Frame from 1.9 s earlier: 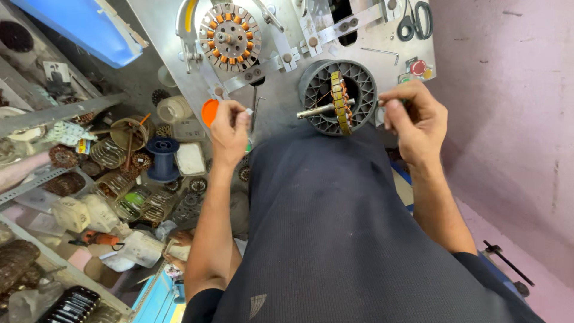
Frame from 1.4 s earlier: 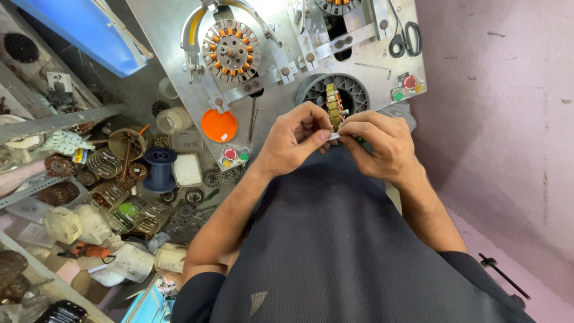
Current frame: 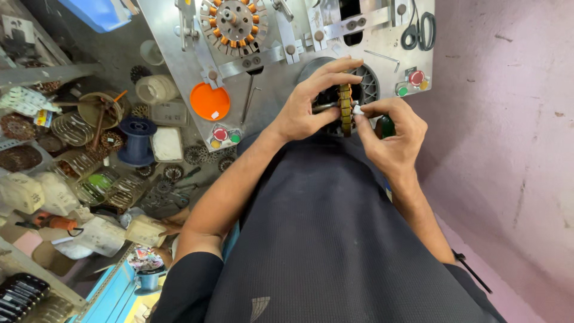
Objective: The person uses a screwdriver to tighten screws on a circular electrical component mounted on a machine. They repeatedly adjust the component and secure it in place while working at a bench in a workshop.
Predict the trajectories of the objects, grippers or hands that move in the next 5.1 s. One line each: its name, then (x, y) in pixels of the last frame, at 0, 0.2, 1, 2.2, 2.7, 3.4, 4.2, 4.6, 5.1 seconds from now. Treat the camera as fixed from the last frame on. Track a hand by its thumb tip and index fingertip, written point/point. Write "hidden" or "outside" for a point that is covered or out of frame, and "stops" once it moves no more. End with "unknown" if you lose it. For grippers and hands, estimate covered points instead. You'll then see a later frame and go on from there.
green-handled screwdriver: (384, 127) (381, 127) (371, 127) (379, 127) (374, 125) (379, 111) (380, 104) (379, 104) (413, 107)
left hand: (338, 112)/(356, 82) (341, 116)/(354, 93) (339, 110)/(351, 93) (340, 118)/(349, 96) (341, 112)/(352, 95) (342, 114)/(353, 96) (341, 122)/(353, 91) (340, 114)/(352, 87) (355, 135)/(359, 64)
right hand: (361, 113)/(367, 108) (358, 111)/(364, 107) (356, 110)/(357, 106) (357, 110)/(363, 108) (358, 111)/(359, 109) (359, 114)/(360, 106) (357, 118)/(360, 108) (358, 115)/(360, 103) (417, 101)/(439, 90)

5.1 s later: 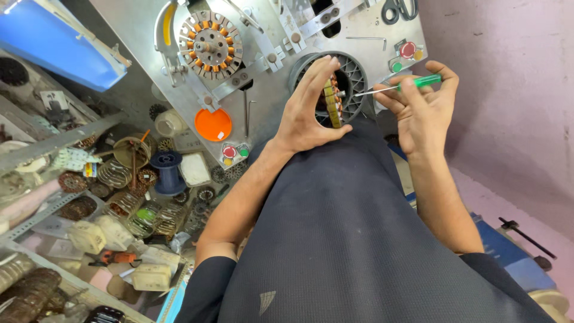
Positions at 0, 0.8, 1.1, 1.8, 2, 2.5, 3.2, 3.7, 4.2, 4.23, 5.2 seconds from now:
green-handled screwdriver: (405, 85) (361, 129) (370, 108) (392, 88) (388, 81) (359, 97) (392, 81) (407, 75) (403, 75) (403, 74) (382, 90)
small white insulating piece: (221, 135) (221, 135) (221, 135) (221, 135) (221, 135) (221, 135) hidden hidden (221, 123) (221, 123) (215, 121)
left hand: (349, 128)/(332, 60) (328, 108)/(336, 80) (330, 110)/(337, 86) (327, 104)/(338, 83) (329, 104)/(339, 84) (309, 105)/(303, 88) (222, 132)/(216, 132) (222, 127)/(216, 124) (223, 126)/(217, 123) (223, 127)/(217, 123) (216, 121)/(209, 117)
right hand: (407, 79)/(429, 62) (345, 121)/(371, 138) (357, 105)/(389, 103) (370, 89)/(412, 74) (366, 82)/(402, 60) (347, 96)/(373, 82) (379, 79)/(417, 50) (411, 54)/(401, 50) (407, 57)/(395, 49) (406, 57)/(395, 48) (384, 67)/(375, 60)

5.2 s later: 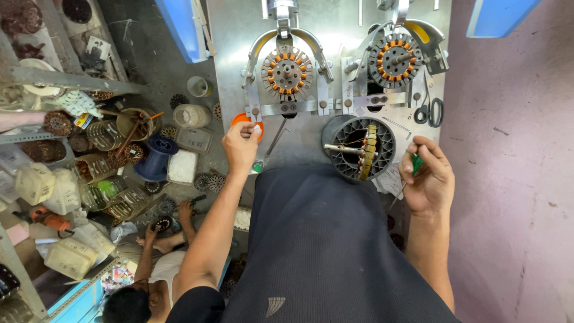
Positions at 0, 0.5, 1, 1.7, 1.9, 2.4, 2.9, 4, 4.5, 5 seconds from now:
green-handled screwdriver: (416, 162) (391, 177) (400, 177) (416, 176) (407, 178) (400, 176) (403, 177) (393, 176) (401, 170) (405, 162)
yellow-edged wound stator with shaft: (369, 152) (369, 152) (369, 152) (380, 153) (373, 155) (376, 157) (374, 159) (373, 162) (372, 162) (371, 168)
small white insulating piece: (257, 129) (362, 156) (371, 162) (394, 158) (385, 161) (385, 157) (383, 159) (380, 161) hidden hidden
left hand: (259, 129)/(254, 124) (357, 157)/(355, 150) (366, 161)/(367, 156) (373, 153)/(377, 141) (363, 155)/(383, 136) (370, 158)/(385, 143) (368, 160)/(384, 145) (370, 158)/(382, 147) (370, 159)/(383, 147) (367, 169)/(383, 150)
right hand: (424, 146)/(419, 138) (361, 165)/(370, 158) (373, 166)/(380, 159) (399, 160)/(402, 156) (387, 165)/(394, 160) (386, 160)/(394, 156) (386, 161)/(393, 158) (381, 164)/(386, 160) (380, 168)/(384, 160) (378, 169)/(385, 164)

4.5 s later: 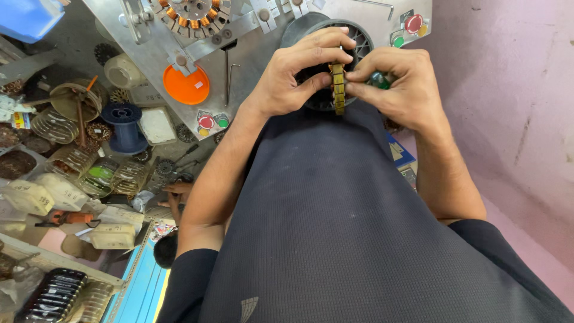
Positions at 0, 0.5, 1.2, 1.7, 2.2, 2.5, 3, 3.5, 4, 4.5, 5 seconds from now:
green-handled screwdriver: (378, 81) (383, 65) (391, 73) (410, 84) (364, 122) (377, 115) (416, 87) (397, 53) (368, 88) (413, 75) (369, 122)
yellow-edged wound stator with shaft: (338, 84) (338, 90) (336, 85) (339, 86) (337, 78) (338, 79) (339, 79) (334, 87) (317, 81) (330, 68) (330, 68)
small white insulating piece: (198, 85) (198, 85) (198, 85) (198, 85) (198, 85) (198, 85) (198, 85) (198, 85) (198, 85) (237, 95) (297, 109)
left hand: (334, 82)/(346, 60) (334, 96)/(347, 64) (338, 110)/(345, 36) (346, 117)/(355, 39) (328, 84)/(343, 52) (330, 85)/(342, 57) (330, 82)/(347, 57) (329, 86)/(341, 64) (293, 82)/(289, 62) (192, 86)/(187, 83) (289, 113)/(285, 105)
right hand: (351, 87)/(354, 74) (351, 86)/(358, 77) (375, 72)/(385, 37) (388, 85)/(459, 66) (349, 106)/(385, 137) (361, 105)/(405, 136) (381, 80)/(455, 67) (373, 57)/(421, 19) (344, 91)/(365, 92) (393, 74)/(456, 53) (336, 127)/(341, 110)

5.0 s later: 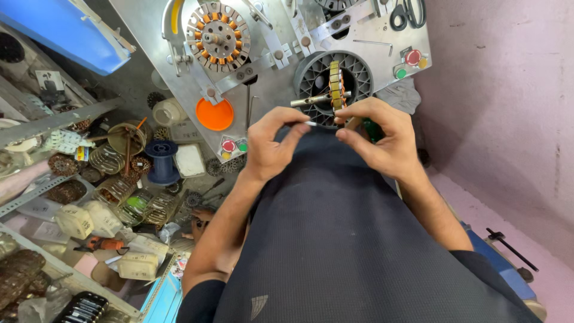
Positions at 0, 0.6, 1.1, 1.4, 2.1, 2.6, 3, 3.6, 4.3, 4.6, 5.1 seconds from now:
green-handled screwdriver: (370, 129) (371, 129) (377, 115) (377, 113) (364, 116) (363, 107) (373, 89) (378, 98) (406, 57) (376, 44) (367, 66)
yellow-edged wound stator with shaft: (337, 92) (337, 92) (339, 97) (340, 100) (339, 101) (337, 102) (338, 107) (338, 115) (339, 104) (335, 120) (335, 120)
small white insulating piece: (310, 124) (345, 128) (350, 104) (350, 101) (347, 103) hidden hidden hidden hidden hidden hidden
left hand: (304, 127)/(300, 120) (341, 125)/(341, 120) (329, 102)/(341, 75) (339, 106)/(345, 85) (336, 101)/(345, 85) (335, 102)/(342, 88) (336, 112)/(342, 84) (326, 120)/(340, 91) (329, 99)/(341, 68) outside outside
right hand: (343, 135)/(346, 119) (351, 121)/(354, 120) (353, 103)/(358, 99) (353, 101)/(358, 99) (350, 103)/(351, 99) (349, 104)/(351, 102) (347, 104)/(351, 96) (350, 114)/(355, 103) (397, 72)/(390, 44) (381, 50)/(364, 33) (364, 73)/(354, 51)

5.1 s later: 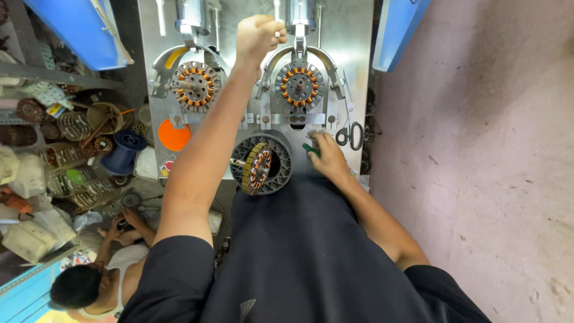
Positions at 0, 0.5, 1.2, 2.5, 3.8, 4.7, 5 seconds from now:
black-handled scissors: (349, 132) (349, 132) (349, 132) (349, 132) (349, 132) (347, 110) (357, 109)
left hand: (277, 25)/(280, 24) (298, 62)/(294, 29) (282, 89)/(287, 63) (322, 164)/(322, 160) (330, 191)/(335, 183) (331, 90)/(326, 87) (331, 91)/(325, 88)
right hand: (310, 154)/(309, 135) (330, 92)/(327, 82) (300, 64)/(302, 44) (332, 140)/(325, 136) (328, 134)/(329, 126) (347, 105)/(342, 102) (346, 104)/(344, 109)

